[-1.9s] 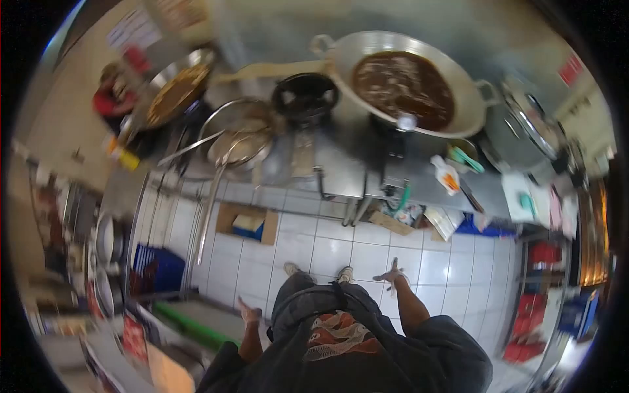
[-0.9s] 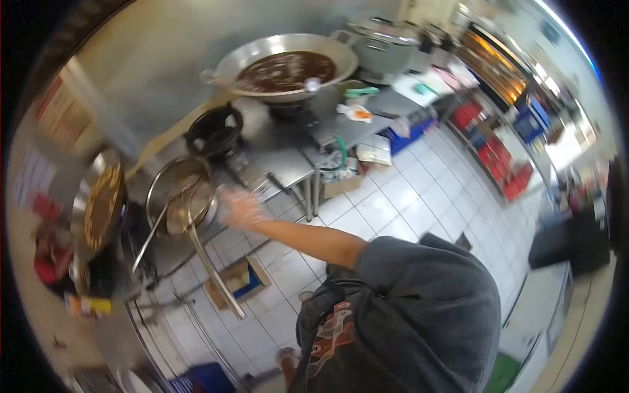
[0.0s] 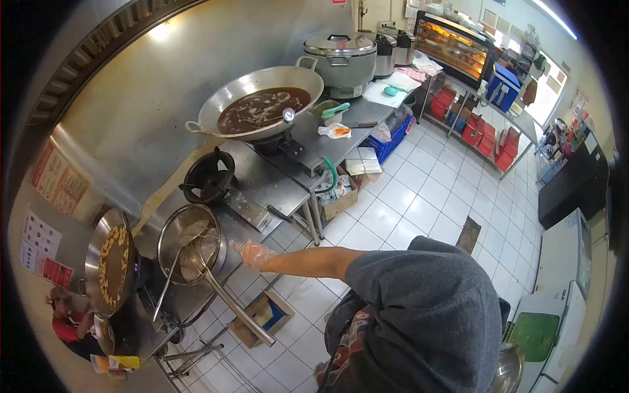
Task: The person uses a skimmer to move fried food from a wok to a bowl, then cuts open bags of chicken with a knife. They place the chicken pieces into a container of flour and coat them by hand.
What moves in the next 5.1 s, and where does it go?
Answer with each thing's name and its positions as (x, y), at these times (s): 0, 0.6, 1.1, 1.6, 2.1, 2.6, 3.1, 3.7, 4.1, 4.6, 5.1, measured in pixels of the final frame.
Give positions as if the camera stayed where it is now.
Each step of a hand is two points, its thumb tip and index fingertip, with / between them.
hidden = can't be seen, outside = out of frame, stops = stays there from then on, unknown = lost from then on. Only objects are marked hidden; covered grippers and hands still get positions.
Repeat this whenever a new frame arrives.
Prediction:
round fine-mesh skimmer: (200, 246) (177, 113) (277, 68) (273, 126) (242, 102) (259, 96) (275, 77) (253, 98) (202, 126) (211, 192) (199, 234)
left hand: (317, 360)/(317, 360) (319, 344)/(321, 346) (332, 308)/(328, 312) (334, 301)/(328, 301) (341, 299)/(337, 303) (335, 297)/(335, 296) (323, 293)/(323, 296) (309, 329)/(309, 333) (306, 360)/(311, 360) (311, 357)/(308, 358) (311, 354)/(312, 354)
right hand: (247, 253)/(232, 240) (268, 121)/(254, 113) (321, 65)/(315, 61) (302, 89)/(300, 95) (273, 90)/(278, 91) (288, 86)/(296, 87) (312, 72)/(317, 74) (290, 100)/(295, 102) (254, 158)/(259, 159) (241, 223)/(243, 216) (238, 240)/(232, 224)

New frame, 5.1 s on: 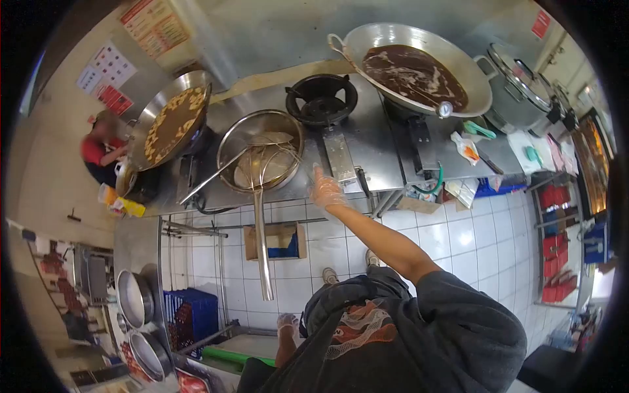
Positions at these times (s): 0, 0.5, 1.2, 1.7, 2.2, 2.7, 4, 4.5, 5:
round fine-mesh skimmer: (276, 146) (274, 145) (274, 145) (274, 145) (274, 145) (274, 145) (242, 127) (174, 161) (128, 193)
left hand: (289, 313)/(290, 312) (318, 322)/(317, 323) (323, 315)/(321, 313) (321, 320)/(319, 318) (309, 327)/(307, 325) (267, 327)/(267, 326) (205, 313)/(206, 313) (206, 332)/(207, 333) (143, 358)/(145, 361)
right hand: (310, 188)/(316, 167) (382, 195)/(387, 192) (448, 95)/(457, 84) (449, 94)/(458, 70) (443, 141)/(467, 115) (301, 239)/(308, 227) (247, 203)/(252, 188) (157, 222)/(160, 211) (127, 235)/(129, 228)

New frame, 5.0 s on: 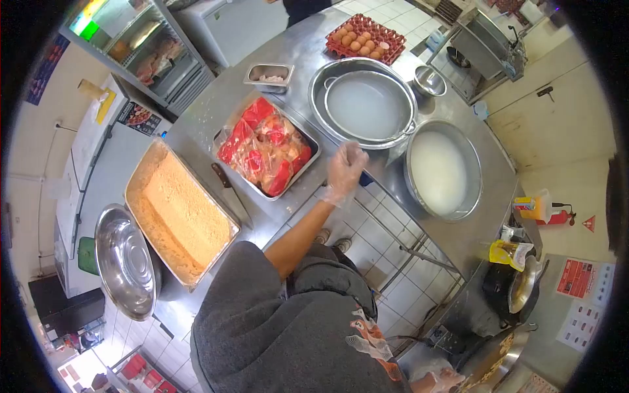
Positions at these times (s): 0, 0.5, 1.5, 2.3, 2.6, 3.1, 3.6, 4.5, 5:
round fine-mesh skimmer: (481, 367) (527, 304) (543, 217) (512, 248) (509, 259) (498, 277) (498, 306) outside (470, 368)
small digital kitchen timer: hidden hidden (328, 74) (309, 60) (304, 59) (301, 61) (315, 54) hidden hidden
left hand: (366, 156)/(358, 145) (315, 66)/(306, 63) (329, 67)/(341, 64) (307, 56)/(310, 50) (302, 56)/(307, 49) (301, 61)/(299, 50) (313, 32)/(315, 23) (402, 297)/(408, 294) (315, 217)/(318, 214)
right hand: (458, 369)/(460, 368) (483, 270)/(476, 275) (487, 181)/(478, 192) (486, 210)/(476, 226) (484, 227)/(475, 240) (476, 246)/(465, 257) (453, 293)/(453, 291) outside outside

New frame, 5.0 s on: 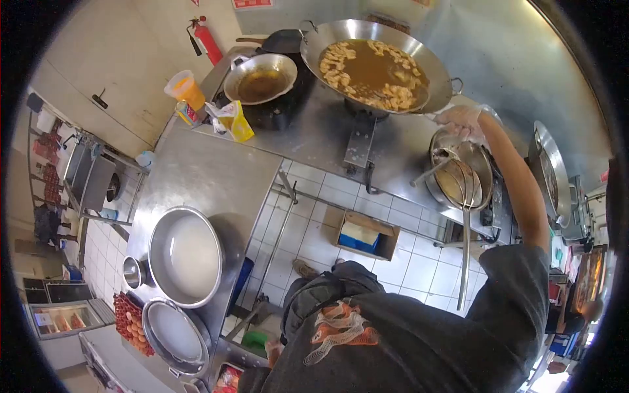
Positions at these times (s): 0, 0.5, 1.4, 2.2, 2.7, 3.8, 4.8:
round fine-mesh skimmer: (381, 103) (334, 60) (366, 35) (397, 26) (422, 72) (345, 38) (436, 60)
left hand: (280, 336)/(277, 333) (262, 304)/(265, 306) (273, 304)/(272, 302) (270, 296)/(266, 291) (271, 298)/(269, 297) (270, 301)/(271, 299) (269, 295)/(274, 295)
right hand: (440, 117)/(443, 123) (375, 74)/(375, 80) (401, 62)/(406, 66) (458, 82)/(458, 80) (448, 112)/(447, 110) (401, 78)/(404, 78) (487, 152)/(487, 141)

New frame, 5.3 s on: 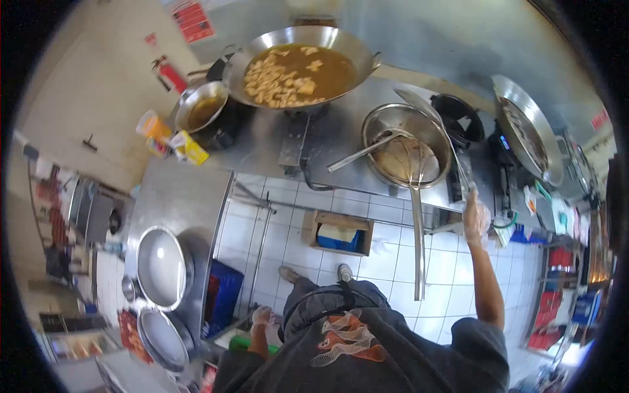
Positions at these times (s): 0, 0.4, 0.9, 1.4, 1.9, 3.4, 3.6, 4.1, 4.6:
round fine-mesh skimmer: (420, 106) (409, 139) (355, 196) hidden hidden hidden hidden hidden hidden
kitchen knife with brown handle: hidden hidden hidden outside outside (170, 367) (173, 368) (184, 376) (184, 376)
left hand: (267, 308)/(269, 306) (264, 314)/(260, 310) (224, 340)/(228, 343) (225, 385)/(232, 391) outside outside outside outside outside
right hand: (469, 199)/(472, 186) (451, 198)/(464, 182) (302, 257)/(307, 251) (211, 335)/(203, 330) outside (171, 362)/(173, 359) (177, 363)/(176, 360) (187, 372)/(188, 370) (184, 370)/(187, 368)

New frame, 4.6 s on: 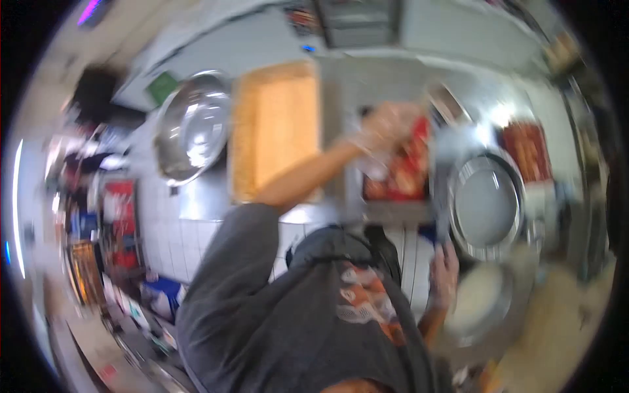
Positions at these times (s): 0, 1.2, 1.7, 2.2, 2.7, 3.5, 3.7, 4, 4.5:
kitchen knife with brown handle: (441, 228) (449, 187) (418, 165) (413, 142) (405, 121) (402, 71) (395, 83) (378, 89) (378, 95)
red and clear plastic bag of chicken: (393, 150) (389, 137) (380, 145) (387, 151) (383, 145) (377, 161) (375, 166) (374, 158) (393, 167)
left hand: (415, 124)/(419, 121) (409, 103)/(406, 106) (405, 118)/(401, 118) (400, 119)/(398, 121) (383, 115)/(386, 125) (366, 128)/(369, 135) (365, 127)/(361, 125) (356, 141)/(355, 135) (390, 150)/(396, 154)
right hand: (438, 249)/(437, 241) (455, 225)/(457, 205) (433, 201)/(428, 179) (423, 158)/(416, 139) (418, 138)/(406, 118) (419, 96)/(410, 78) (408, 92)/(400, 79) (397, 92)/(391, 84) (404, 113)/(396, 99)

